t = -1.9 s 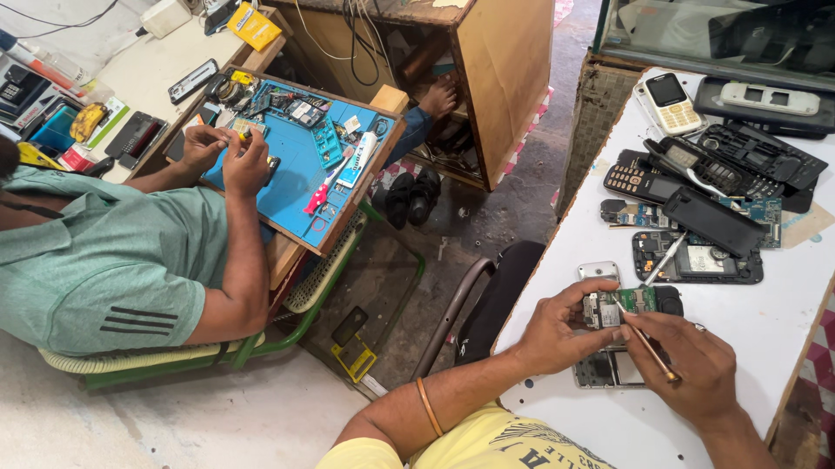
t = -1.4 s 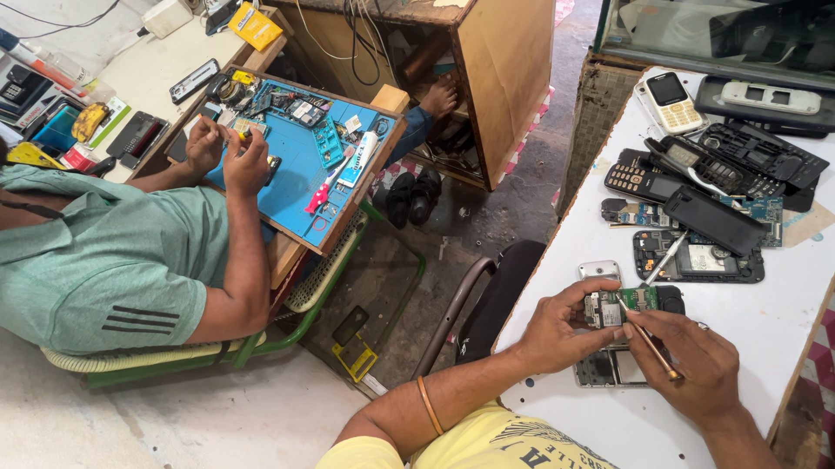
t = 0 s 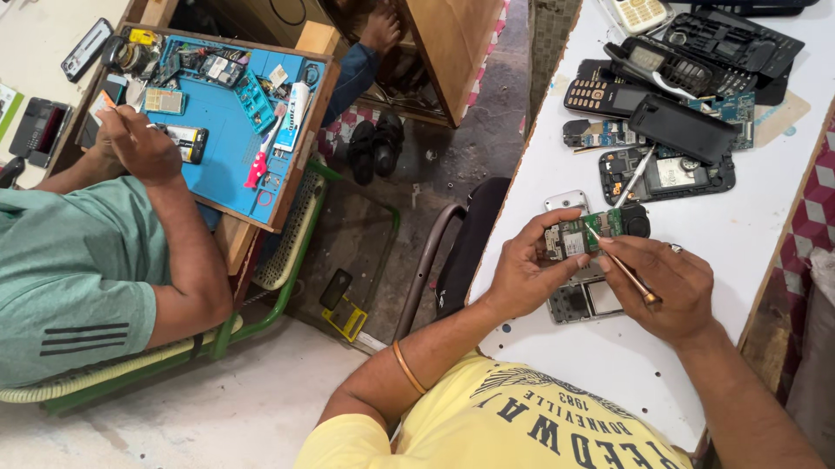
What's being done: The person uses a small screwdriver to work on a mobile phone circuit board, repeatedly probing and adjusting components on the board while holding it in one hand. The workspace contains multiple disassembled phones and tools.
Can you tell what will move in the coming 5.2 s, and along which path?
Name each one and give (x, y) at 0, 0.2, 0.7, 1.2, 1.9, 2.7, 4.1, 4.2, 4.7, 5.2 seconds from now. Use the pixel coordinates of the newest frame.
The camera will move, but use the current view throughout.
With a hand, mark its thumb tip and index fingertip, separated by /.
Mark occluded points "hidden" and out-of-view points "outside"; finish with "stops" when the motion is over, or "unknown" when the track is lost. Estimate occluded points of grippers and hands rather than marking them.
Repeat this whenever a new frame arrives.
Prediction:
green phone circuit board with black speaker: (596, 232) (598, 234) (598, 238) (579, 233) (576, 230) (575, 230) (579, 231) stops
small copper-colored screwdriver: (621, 264) (621, 263) (622, 273) (656, 269) (647, 269) (645, 269) (637, 271) stops
left hand: (583, 260)/(579, 213) (584, 264)/(581, 218) (584, 268)/(579, 222) (569, 255)/(555, 226) (563, 247)/(554, 226) (559, 241)/(554, 225) (574, 256)/(564, 219) (574, 257)/(565, 218) stops
right hand: (604, 257)/(607, 242) (607, 259)/(609, 242) (608, 271)/(609, 250) (634, 262)/(635, 248) (623, 267)/(625, 249) (622, 266)/(623, 251) (622, 271)/(616, 251) stops

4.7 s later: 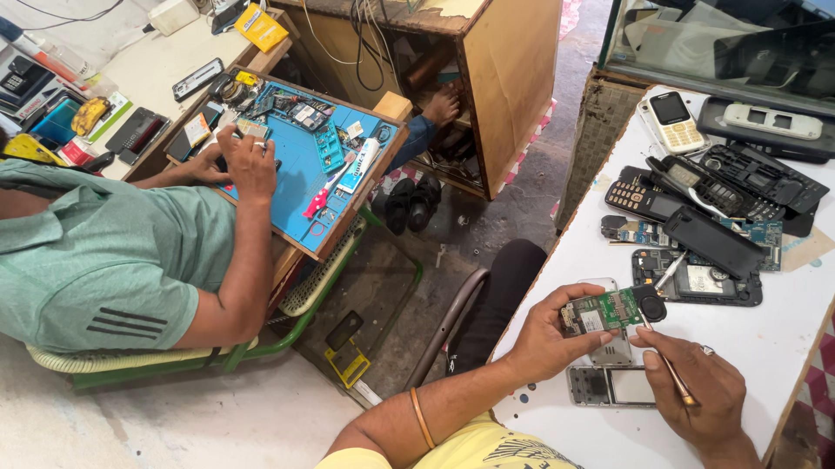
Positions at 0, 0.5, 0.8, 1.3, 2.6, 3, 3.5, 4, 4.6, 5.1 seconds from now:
green phone circuit board with black speaker: (612, 311) (614, 313) (613, 313) (616, 316) (632, 326) stops
small copper-colored screwdriver: (665, 357) (667, 356) (667, 350) (670, 361) (645, 357) stops
left hand: (607, 338)/(604, 294) (606, 338)/(606, 295) (608, 341)/(607, 297) (609, 343)/(608, 300) (617, 352)/(621, 312) stops
right hand: (648, 354)/(646, 332) (648, 352)/(648, 330) (653, 347)/(655, 321) (650, 350)/(655, 332) (632, 355)/(635, 333) (631, 357)/(631, 333) (633, 356)/(633, 334) (634, 356)/(635, 334) (633, 358)/(632, 338) (632, 359)/(631, 339)

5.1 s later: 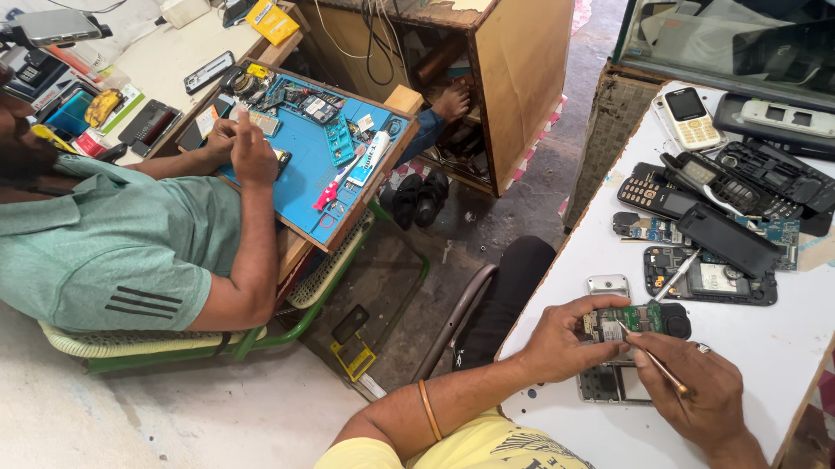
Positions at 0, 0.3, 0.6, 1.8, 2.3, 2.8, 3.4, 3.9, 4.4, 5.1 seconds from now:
green phone circuit board with black speaker: (635, 323) (636, 323) (636, 320) (631, 289) (636, 295) (637, 303) (638, 303) (638, 304) (640, 303) (626, 290)
small copper-colored screwdriver: (654, 357) (656, 357) (657, 357) (655, 348) (665, 344) (678, 347) (677, 347) (675, 347) (678, 345) (669, 334)
left hand: (621, 350)/(629, 306) (622, 350)/(630, 306) (622, 347)/(627, 303) (590, 292)/(613, 277) (589, 288)/(612, 282) (591, 291)/(616, 286) (593, 293)/(617, 287) (594, 294)/(616, 289) (596, 292)/(618, 288) (581, 286)/(602, 274)
right hand: (639, 357)/(638, 337) (642, 354)/(642, 334) (644, 356)/(643, 336) (643, 347)/(642, 326) (654, 347)/(655, 324) (663, 342)/(664, 321) (660, 343)/(661, 323) (658, 343)/(661, 324) (663, 341)/(668, 320) (657, 330)/(663, 313)

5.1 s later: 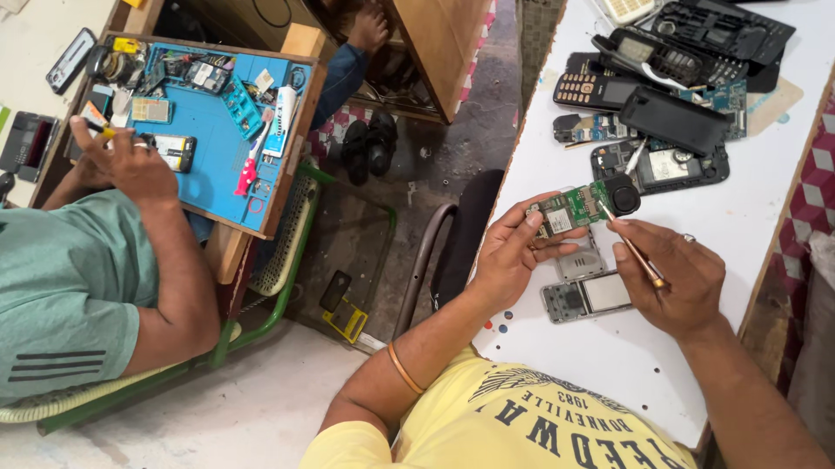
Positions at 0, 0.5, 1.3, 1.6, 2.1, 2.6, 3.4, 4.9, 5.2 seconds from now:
small copper-colored screwdriver: (630, 245) (633, 242) (632, 245) (629, 252) (664, 274) (662, 252) (659, 222) (621, 240) (629, 246)
left hand: (536, 214)/(556, 195) (539, 223)/(559, 203) (537, 225)/(557, 205) (534, 226)/(554, 209) (547, 216)/(567, 196) (542, 217)/(557, 193) (542, 216)/(552, 201) (557, 226)/(556, 204) (556, 227)/(556, 205)
right hand: (619, 243)/(621, 225) (620, 240)/(620, 221) (616, 239)/(618, 221) (617, 243)/(616, 225) (639, 265)/(631, 240) (616, 414)/(597, 414) (645, 218)/(641, 194) (604, 236)/(604, 217) (610, 238)/(611, 222)

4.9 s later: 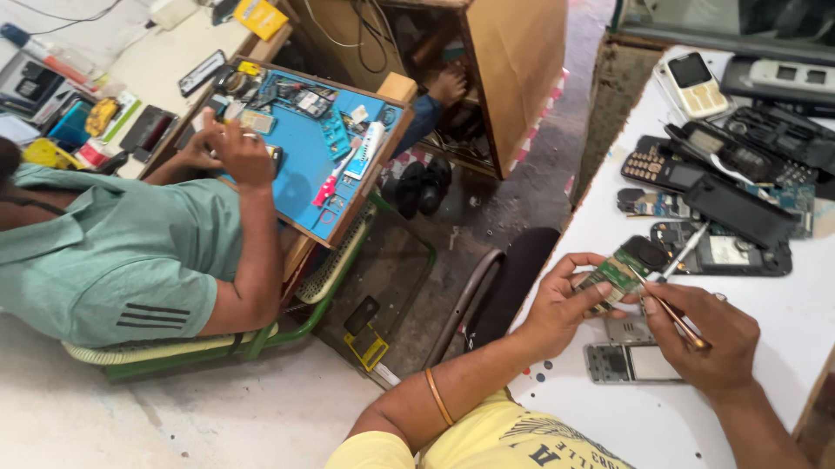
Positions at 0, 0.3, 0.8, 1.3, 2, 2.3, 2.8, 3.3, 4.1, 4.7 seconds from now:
small copper-colored screwdriver: (668, 309) (676, 317) (672, 317) (674, 318) (669, 318) (670, 320) (657, 321) (658, 329) stops
left hand: (604, 286)/(605, 264) (603, 286)/(605, 265) (606, 290)/(608, 267) (605, 289)/(609, 267) (608, 296)/(615, 273) (607, 294)/(615, 273) (610, 297)/(619, 275) (608, 294)/(616, 271) (603, 291)/(610, 264) (605, 292)/(607, 256)
right hand: (651, 303)/(654, 284) (657, 306)/(660, 290) (653, 307)/(654, 290) (655, 304)/(657, 292) (652, 307)/(652, 290) (654, 310)/(655, 296) (640, 314)/(641, 300) (643, 319)/(639, 304) (644, 319)/(642, 305) (644, 320)/(645, 310)

